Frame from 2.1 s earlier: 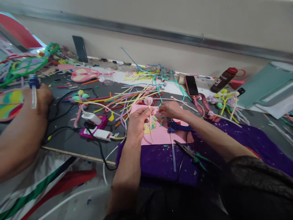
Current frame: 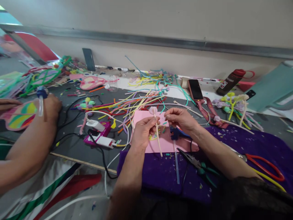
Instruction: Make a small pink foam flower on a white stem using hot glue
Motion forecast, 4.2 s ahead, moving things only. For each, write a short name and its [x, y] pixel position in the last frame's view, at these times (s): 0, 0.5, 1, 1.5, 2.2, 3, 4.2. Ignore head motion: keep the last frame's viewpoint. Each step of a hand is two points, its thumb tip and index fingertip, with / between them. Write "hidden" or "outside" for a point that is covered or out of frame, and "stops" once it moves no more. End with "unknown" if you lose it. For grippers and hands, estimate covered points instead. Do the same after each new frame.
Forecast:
pink flower on white stem: [157, 124] [163, 126] [162, 129] [161, 131] [163, 133] [160, 130] [163, 132]
blue hot glue gun: [175, 133] [175, 133] [175, 133] [175, 133] [175, 133] [177, 131] [189, 129]
left hand: [157, 119]/[159, 120] [163, 121]/[163, 122] [163, 121]/[163, 124] [163, 122]/[161, 125] [165, 124]/[165, 124] [160, 120]/[160, 122] [163, 121]/[162, 124]
right hand: [167, 117]/[167, 117] [166, 120]/[167, 120] [167, 119]/[168, 122] [167, 122]/[166, 124] [169, 122]/[168, 125] [183, 137]/[180, 128] [193, 143]/[182, 138]

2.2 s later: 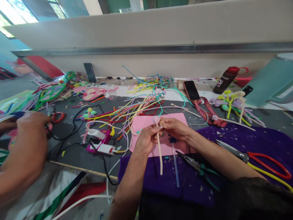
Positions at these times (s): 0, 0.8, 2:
blue hot glue gun: [173, 139] [174, 134] [180, 132]
left hand: [161, 128]/[161, 129] [155, 125]/[155, 126] [158, 126]/[158, 128]
right hand: [163, 126]/[162, 129] [181, 139]/[177, 131] [185, 145]/[176, 141]

